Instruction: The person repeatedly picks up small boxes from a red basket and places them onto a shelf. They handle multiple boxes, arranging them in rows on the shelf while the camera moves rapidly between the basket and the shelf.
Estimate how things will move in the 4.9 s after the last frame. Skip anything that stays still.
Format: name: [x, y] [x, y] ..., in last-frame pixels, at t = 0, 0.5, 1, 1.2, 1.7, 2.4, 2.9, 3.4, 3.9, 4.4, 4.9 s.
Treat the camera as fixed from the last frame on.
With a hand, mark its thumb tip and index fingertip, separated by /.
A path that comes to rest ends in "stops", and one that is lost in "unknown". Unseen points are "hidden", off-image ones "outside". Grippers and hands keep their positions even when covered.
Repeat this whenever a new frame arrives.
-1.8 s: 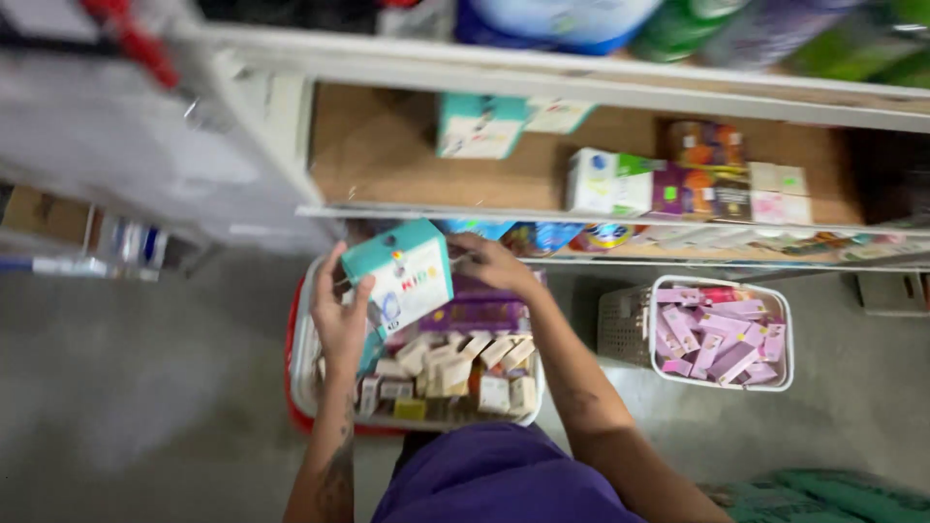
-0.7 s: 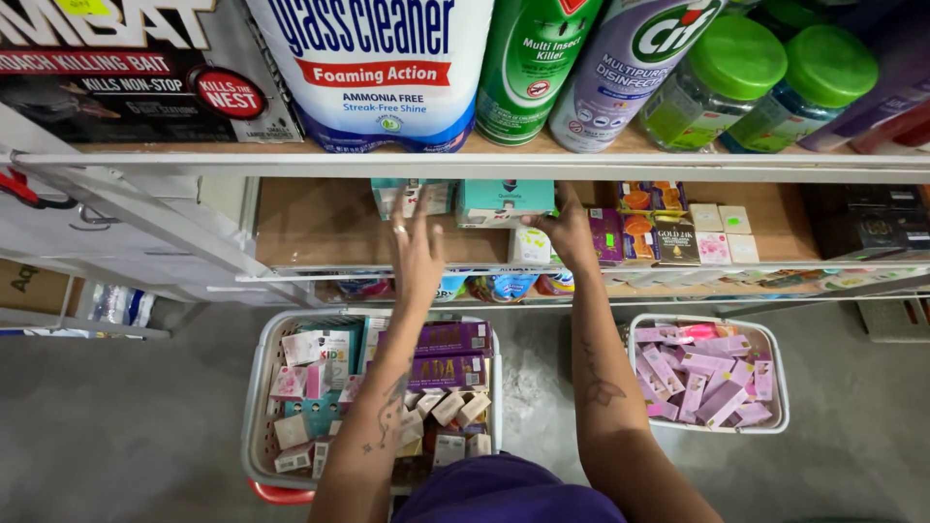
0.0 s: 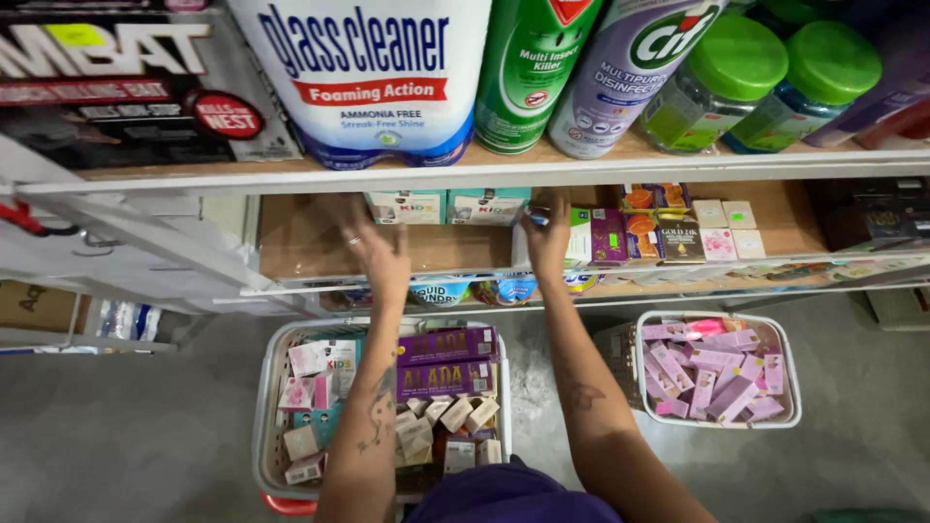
small pink and white box: [296, 394] [296, 394] [296, 394] [296, 394] [296, 394] [296, 394] [360, 402] [425, 411] [412, 418] stops
small pink and white box: [321, 391] [321, 391] [321, 391] [321, 391] [321, 391] [321, 391] [386, 399] [451, 406] [450, 437] stops
left hand: [409, 225]/[363, 199] [412, 226]/[364, 206] [415, 233]/[360, 206] [407, 240]/[357, 216] [358, 369]/[354, 351] [285, 406]/[281, 398] [310, 374]/[301, 360] [407, 408]/[396, 389] [332, 401]/[315, 385] [310, 369]/[306, 351] [318, 382]/[298, 356]
right hand: [515, 215]/[536, 190] [510, 215]/[526, 194] [491, 209]/[510, 190] [517, 222]/[551, 194] [432, 388]/[404, 337] [351, 416]/[329, 396] [330, 375]/[313, 363] [438, 411]/[447, 393] [433, 421]/[425, 396] [358, 343]/[352, 314] [355, 363]/[356, 323]

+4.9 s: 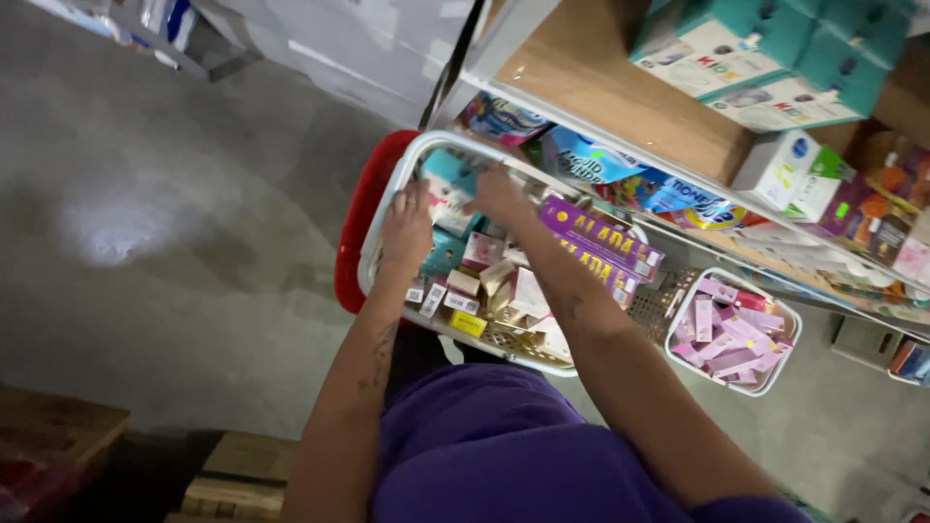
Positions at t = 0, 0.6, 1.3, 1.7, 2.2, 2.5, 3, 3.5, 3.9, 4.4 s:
teal and white KIDS box: [450, 192] [671, 174] [686, 133] [688, 127] [692, 129] [693, 125] [692, 97] stops
teal and white KIDS box: [443, 251] [443, 251] [443, 251] [443, 251] [443, 251] [443, 251] [443, 251] [443, 251] [407, 239] [461, 252]
left hand: [426, 217]/[419, 179] [613, 198]/[610, 128] [625, 141]/[641, 66] [619, 134]/[642, 71] [620, 139]/[646, 74] [618, 134]/[645, 68] [453, 179]/[457, 185] [406, 267]/[403, 245] [409, 270]/[410, 256] [391, 235]/[417, 239]
right hand: [464, 213]/[480, 168] [670, 218]/[732, 169] [693, 175]/[716, 169] [695, 175]/[724, 162] [696, 174]/[719, 167] [694, 170]/[713, 170] [549, 213]/[550, 195] [431, 258]/[415, 208] [427, 254]/[426, 201] [501, 274]/[489, 252]

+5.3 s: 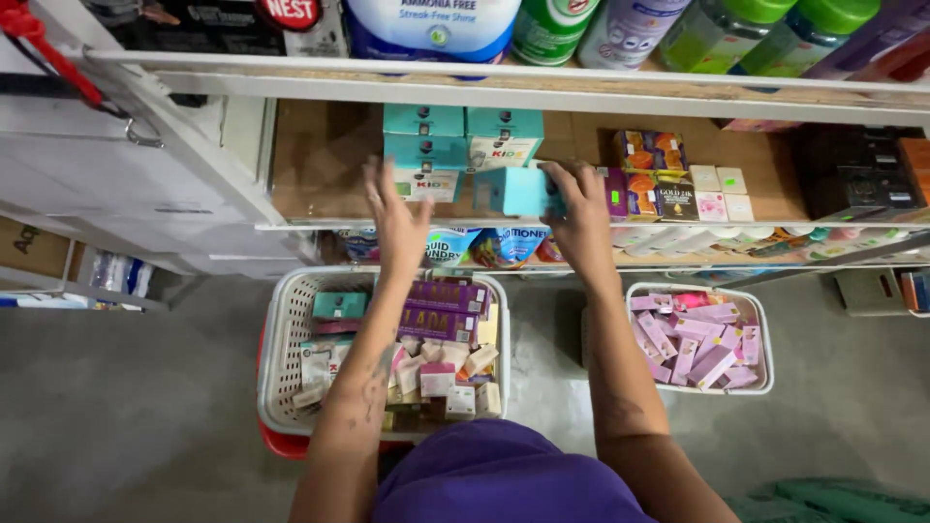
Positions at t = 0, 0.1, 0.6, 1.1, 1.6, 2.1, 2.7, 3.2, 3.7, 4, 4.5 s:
teal and white KIDS box: [517, 192] [514, 181] [508, 170] [504, 175] [508, 176] [509, 175] [514, 159] stops
left hand: [433, 200]/[392, 158] [424, 183]/[373, 146] [417, 181]/[380, 151] [411, 180]/[377, 147] [423, 197]/[373, 159] [419, 200]/[391, 169] [412, 200]/[375, 167] [315, 346]/[316, 340] [352, 388]/[347, 386] [347, 391]/[339, 384] [342, 394]/[346, 391]
right hand: [545, 223]/[544, 168] [540, 210]/[541, 156] [527, 189]/[526, 137] [520, 194]/[517, 143] [530, 203]/[561, 176] [528, 189]/[551, 166] [523, 200]/[547, 176] [352, 320]/[348, 310] [355, 341]/[348, 315] [364, 343]/[349, 303] [376, 338]/[382, 323]

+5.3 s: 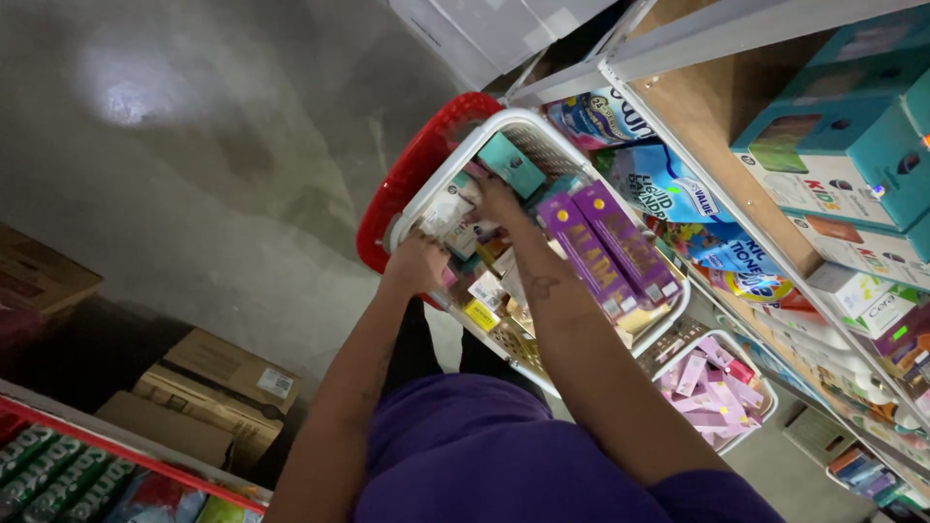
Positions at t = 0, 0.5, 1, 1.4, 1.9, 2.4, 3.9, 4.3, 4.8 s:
teal and white KIDS box: [456, 215] [461, 207] [496, 247] [677, 299] [861, 301] [884, 283] hidden hidden hidden
long purple ALADA box: [587, 257] [587, 257] [587, 257] [587, 257] [587, 257] hidden hidden hidden [541, 216]
left hand: [444, 269]/[437, 262] [434, 268]/[431, 265] [401, 258]/[388, 262] [611, 308]/[661, 229] [781, 296]/[855, 217] [833, 269]/[817, 231] [868, 47]/[864, 33] [811, 48]/[812, 21] [475, 230]/[469, 231]
right hand: [467, 220]/[479, 175] [486, 204]/[491, 178] [503, 276]/[509, 214] [658, 350]/[743, 279] [790, 324]/[875, 303] [842, 313]/[872, 296] [919, 138]/[923, 130] [882, 171]/[909, 159] [545, 257]/[558, 220]

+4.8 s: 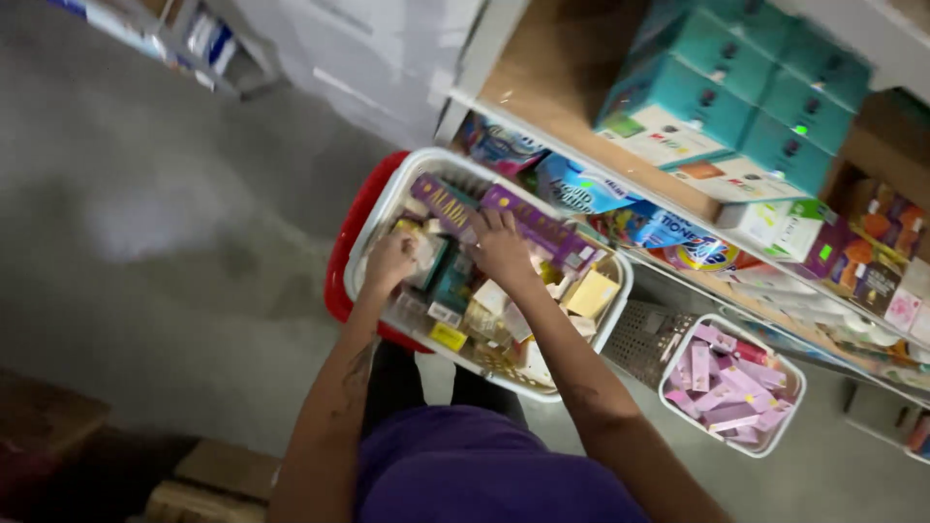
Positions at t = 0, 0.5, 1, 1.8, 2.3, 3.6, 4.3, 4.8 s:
teal and white KIDS box: [424, 178] [424, 178] [422, 191] [437, 187] [433, 209] hidden hidden hidden
long purple ALADA box: [443, 206] [415, 300] [413, 304] [413, 304] [413, 304] hidden hidden hidden
left hand: [416, 240]/[412, 243] [423, 228]/[420, 213] [436, 266]/[429, 255] [417, 235]/[410, 220] [405, 225]/[402, 198] [733, 22]/[725, 7] outside outside/[741, 7]
right hand: [470, 243]/[470, 207] [422, 310]/[431, 281] [452, 210]/[454, 186] [433, 221]/[436, 191] [427, 249]/[428, 193] [890, 150]/[907, 141] [893, 91]/[887, 81] [892, 90]/[888, 74]

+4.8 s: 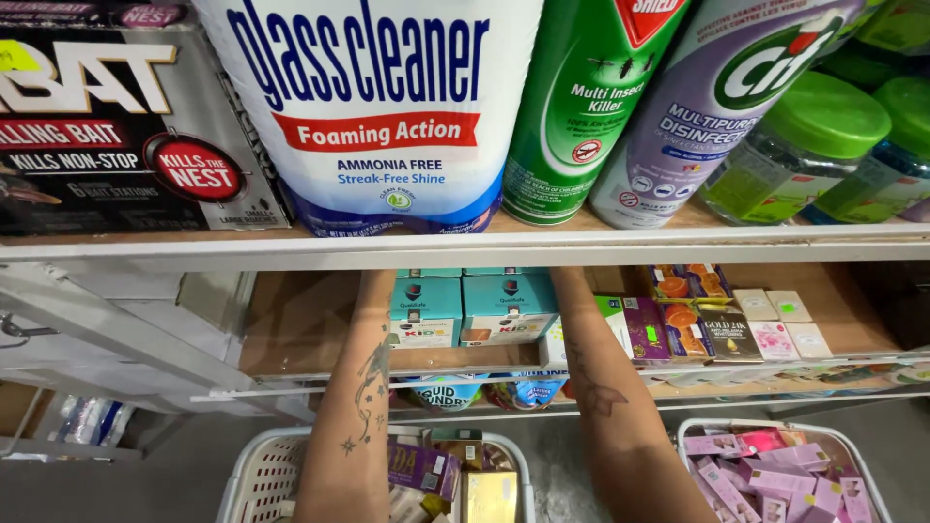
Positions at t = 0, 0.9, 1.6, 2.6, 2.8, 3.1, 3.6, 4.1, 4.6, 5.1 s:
teal and white KIDS box: outside outside hidden outside outside outside [346, 522] [417, 419] [437, 280] hidden
long purple ALADA box: hidden hidden outside [312, 463] [312, 463] [312, 463] [312, 463] [312, 463] [312, 463] hidden
left hand: [405, 231]/[414, 232] [293, 430]/[307, 450] outside outside outside outside outside [400, 447]/[362, 390] [399, 268]/[385, 253] [396, 243]/[392, 237]
right hand: [553, 221]/[549, 210] [445, 456]/[435, 442] outside/[342, 494] [373, 506]/[368, 474] [359, 519]/[361, 478] outside/[350, 493] [366, 490]/[377, 472] [449, 431]/[464, 375] [480, 266]/[495, 242] [479, 253]/[478, 247]

